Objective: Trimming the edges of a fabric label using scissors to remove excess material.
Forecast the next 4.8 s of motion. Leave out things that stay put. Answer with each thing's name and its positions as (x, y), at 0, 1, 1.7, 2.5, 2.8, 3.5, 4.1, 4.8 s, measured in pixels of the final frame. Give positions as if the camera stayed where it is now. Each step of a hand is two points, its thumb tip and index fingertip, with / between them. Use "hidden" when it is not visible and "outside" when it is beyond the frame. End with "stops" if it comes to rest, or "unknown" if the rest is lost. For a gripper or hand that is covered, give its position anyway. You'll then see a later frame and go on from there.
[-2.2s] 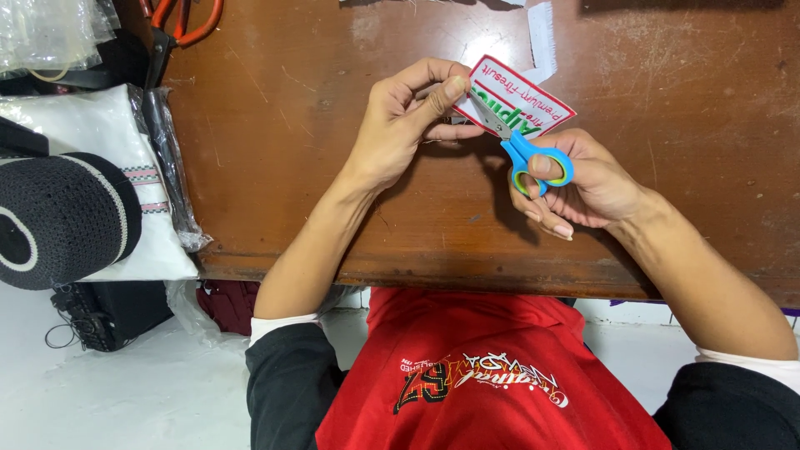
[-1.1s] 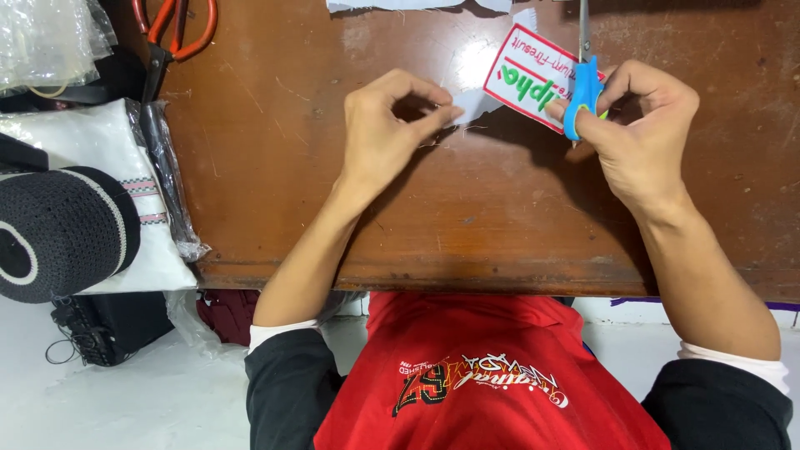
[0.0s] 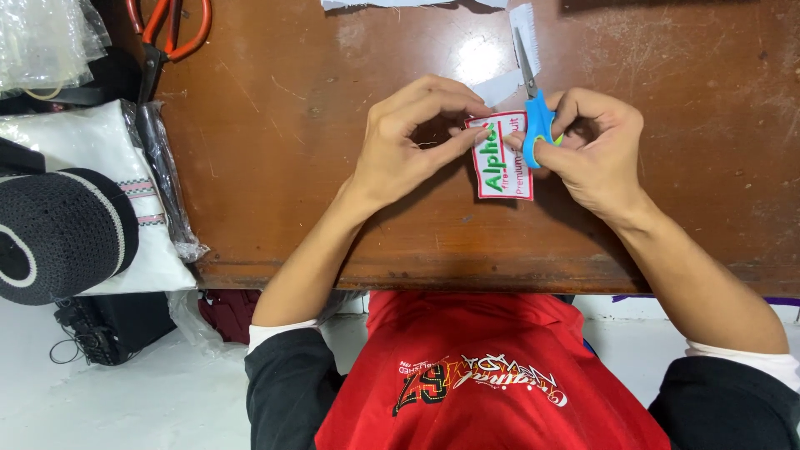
red-bordered white Alpha fabric label: (502, 155) (472, 112) (475, 110) (476, 106) (480, 100) (488, 103) (485, 123) (497, 129)
blue-handled scissors: (536, 108) (508, 152) (510, 146) (497, 149) (491, 145) (497, 155) (590, 97) (535, 116)
left hand: (482, 130)/(486, 113) (453, 104)/(445, 78) (455, 105)/(446, 81) (453, 102)/(439, 77) (452, 103)/(433, 79) (454, 106)/(430, 79) (462, 112)/(441, 89) (492, 128)/(495, 111)
right hand: (514, 139)/(562, 146) (517, 186)/(508, 201) (532, 175)/(520, 199) (506, 183)/(491, 192) (509, 177)/(491, 190) (508, 193)/(498, 189) (537, 132)/(569, 131) (521, 147)/(553, 150)

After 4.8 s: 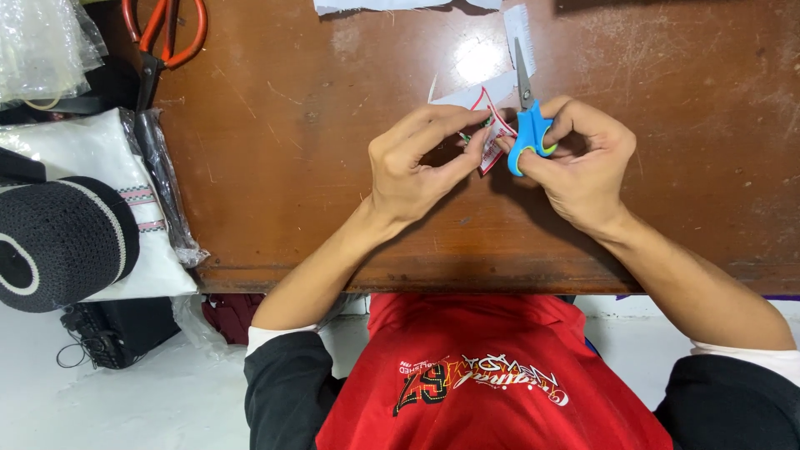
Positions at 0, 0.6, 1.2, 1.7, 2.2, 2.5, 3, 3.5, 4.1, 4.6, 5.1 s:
red-bordered white Alpha fabric label: (490, 131) (490, 137) (494, 133) (493, 141) (477, 107) (479, 108) (480, 104) (478, 97) (484, 109) (479, 106) (480, 104)
blue-handled scissors: (529, 117) (530, 119) (541, 107) (554, 96) (502, 154) (503, 149) (504, 146) (504, 145) (508, 147) (501, 150) (498, 148)
left hand: (484, 132)/(487, 114) (477, 126)/(475, 120) (477, 123)/(477, 120) (475, 124)/(475, 101) (448, 106)/(450, 83) (446, 107)/(451, 89) (446, 106)/(451, 87) (447, 106)/(452, 88) (450, 110)/(455, 91) (445, 107)/(450, 91) (444, 105)/(449, 88)
right hand: (516, 148)/(547, 151) (522, 148)/(548, 151) (515, 130)/(555, 143) (516, 126)/(561, 139) (523, 187)/(503, 207) (524, 181)/(505, 204) (526, 180)/(506, 203) (527, 179)/(510, 204) (521, 187)/(503, 196) (519, 187)/(505, 204) (516, 184)/(498, 201)

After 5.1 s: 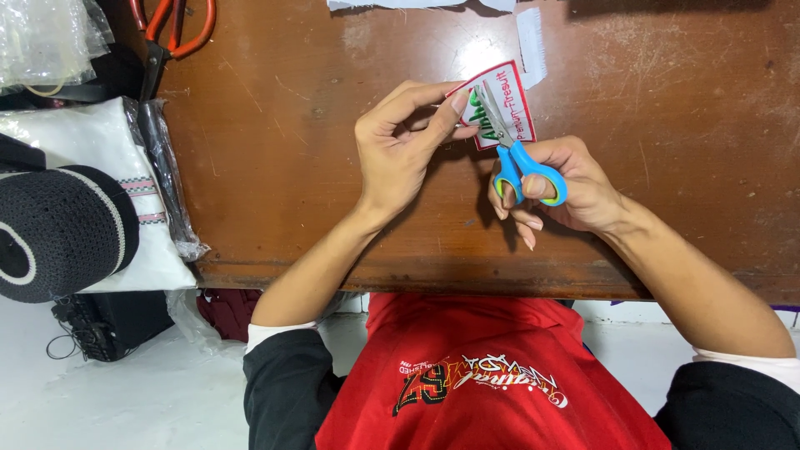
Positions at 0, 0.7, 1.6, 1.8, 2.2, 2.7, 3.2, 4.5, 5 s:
red-bordered white Alpha fabric label: (495, 105) (492, 103) (489, 107) (486, 108) (486, 116) (490, 120) (486, 148) (469, 137) (460, 133)
blue-handled scissors: (510, 150) (512, 151) (495, 157) (492, 156) (479, 177) (592, 108) (558, 110) (569, 109) (511, 155)
left hand: (459, 105)/(464, 89) (460, 108)/(463, 91) (455, 105)/(458, 89) (455, 106)/(456, 93) (458, 102)/(459, 90) (456, 108)/(462, 96) (487, 126)/(486, 118) (467, 110)/(466, 104) (455, 107)/(457, 100)
right hand: (527, 187)/(507, 203) (529, 187)/(511, 205) (495, 198)/(490, 193) (488, 200)/(498, 192) (468, 213)/(498, 189) (540, 137)/(566, 139) (523, 139)/(581, 145) (541, 151)/(554, 159) (518, 191)/(528, 206)

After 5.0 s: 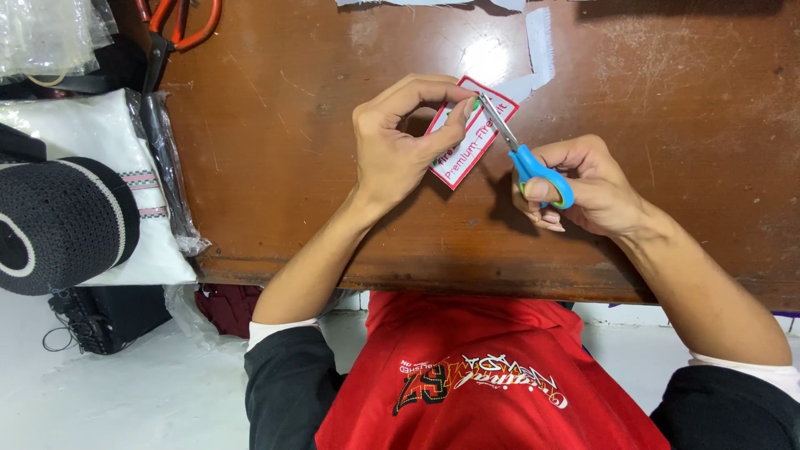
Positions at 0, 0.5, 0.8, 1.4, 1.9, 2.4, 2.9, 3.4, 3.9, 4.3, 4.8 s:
red-bordered white Alpha fabric label: (469, 132) (468, 134) (468, 135) (489, 151) (502, 131) (507, 121) (495, 117) (486, 116) (493, 120) (484, 119) (478, 135)
blue-handled scissors: (520, 156) (519, 155) (518, 155) (553, 118) (571, 99) (587, 91) (585, 94) (563, 112) (566, 109) (564, 105) (564, 114)
left hand: (464, 106)/(467, 99) (464, 104)/(467, 100) (466, 106)/(465, 99) (489, 126)/(489, 121) (466, 101)/(464, 107) (478, 114)/(475, 86) (471, 102)/(475, 81) (511, 144)/(510, 137) (498, 127)/(501, 119) (477, 114)/(482, 109) (511, 152)/(500, 122)
right hand: (527, 192)/(536, 208) (521, 195)/(538, 203) (518, 194)/(540, 203) (519, 151)/(570, 164) (536, 127)/(589, 150) (547, 118)/(591, 144) (547, 125)/(593, 148) (530, 141)/(575, 162) (533, 135)/(576, 161) (530, 137)/(562, 155) (524, 141)/(570, 162)

